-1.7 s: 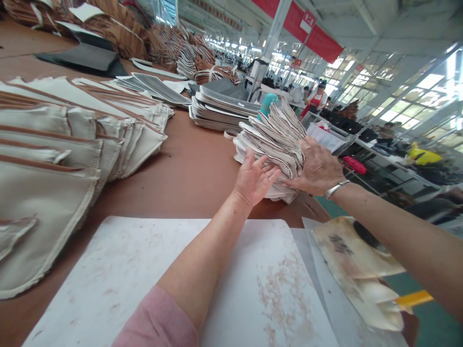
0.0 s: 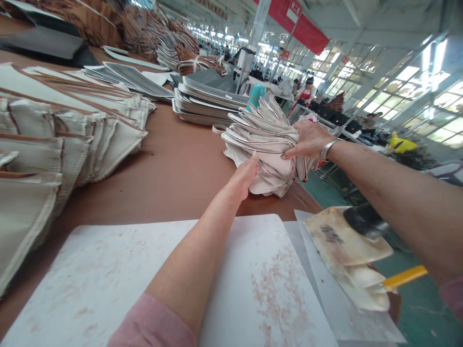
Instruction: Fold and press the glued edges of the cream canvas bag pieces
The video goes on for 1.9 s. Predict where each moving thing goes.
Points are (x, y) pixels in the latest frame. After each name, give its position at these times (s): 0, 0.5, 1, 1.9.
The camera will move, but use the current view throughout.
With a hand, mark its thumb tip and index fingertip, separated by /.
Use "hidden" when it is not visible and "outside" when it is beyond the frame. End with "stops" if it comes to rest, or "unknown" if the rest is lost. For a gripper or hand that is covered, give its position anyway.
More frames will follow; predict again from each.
left hand: (258, 151)/(261, 161) (251, 157)/(250, 155) (258, 171)/(257, 161) (262, 172)/(263, 165)

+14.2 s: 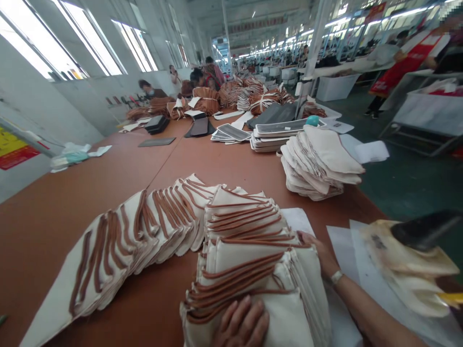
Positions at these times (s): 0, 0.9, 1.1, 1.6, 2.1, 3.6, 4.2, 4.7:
batch of brown-trimmed cream canvas pieces: (250, 260) (254, 296) stops

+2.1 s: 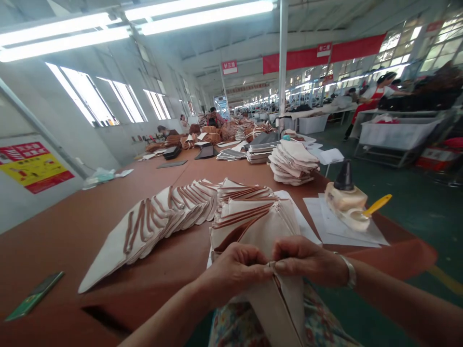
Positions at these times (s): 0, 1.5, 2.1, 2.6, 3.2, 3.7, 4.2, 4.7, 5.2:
cream canvas bag piece with brown trim: (277, 304) (287, 279) (288, 290) (292, 295) (296, 285) (291, 280) (293, 279) (289, 275) (291, 278)
left hand: (275, 272)/(270, 277) (283, 250)/(273, 262) (292, 254)/(279, 265) (254, 293)/(248, 281) (283, 281)/(271, 260) (289, 257)/(286, 261) (301, 254)/(288, 257) (290, 250)/(285, 255) (288, 243)/(285, 258)
right hand: (277, 270)/(282, 270) (282, 251)/(293, 259) (289, 243)/(295, 247) (322, 249)/(326, 250) (306, 276)/(312, 264) (301, 251)/(302, 257) (293, 244)/(299, 256) (291, 242)/(294, 248) (295, 250)/(299, 255)

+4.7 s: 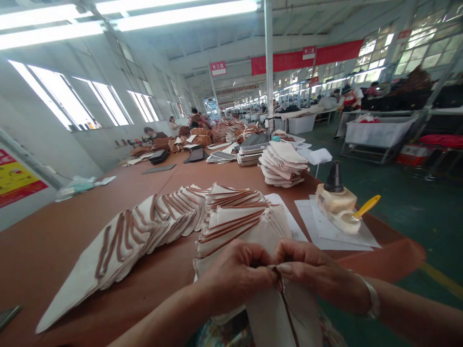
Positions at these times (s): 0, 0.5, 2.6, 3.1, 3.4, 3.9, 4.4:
cream canvas bag piece with brown trim: (279, 310) (281, 316) hidden (250, 175) stops
cream canvas bag piece with brown trim: (255, 237) (255, 237) (255, 237) (255, 237) (243, 254) (250, 263) (256, 262)
right hand: (279, 272)/(284, 276) (285, 279)/(289, 287) unknown

